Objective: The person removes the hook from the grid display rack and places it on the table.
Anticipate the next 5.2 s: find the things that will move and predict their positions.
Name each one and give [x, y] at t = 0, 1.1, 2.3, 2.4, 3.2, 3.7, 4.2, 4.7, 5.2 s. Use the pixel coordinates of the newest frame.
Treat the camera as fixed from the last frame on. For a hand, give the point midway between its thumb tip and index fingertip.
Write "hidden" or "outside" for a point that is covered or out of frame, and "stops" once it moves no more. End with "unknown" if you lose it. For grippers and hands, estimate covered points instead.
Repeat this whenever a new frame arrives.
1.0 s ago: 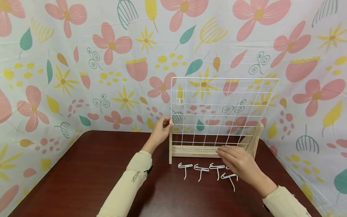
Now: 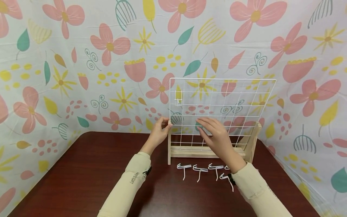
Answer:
white metal display hook: [178, 99] [178, 99] [178, 98] [178, 98] [180, 97] [185, 101] [190, 103] [193, 106] [197, 108]
right hand: [202, 125] [185, 102] [181, 101] [181, 101] [185, 102] [190, 106] [195, 109] [199, 112] [204, 115]

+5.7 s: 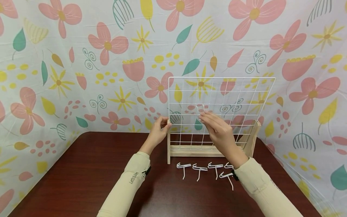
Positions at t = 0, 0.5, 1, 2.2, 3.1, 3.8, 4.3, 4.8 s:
white metal display hook: [201, 111] [205, 118] [210, 126] [213, 146] [210, 160] [208, 170] [207, 174] [206, 177]
right hand: [207, 120] [212, 126] [217, 136] [222, 155] [220, 170] [219, 179] [218, 182] [218, 186]

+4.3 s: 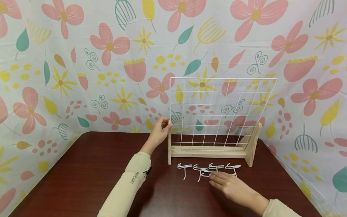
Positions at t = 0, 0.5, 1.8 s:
right hand: [219, 183] [219, 187] [216, 190]

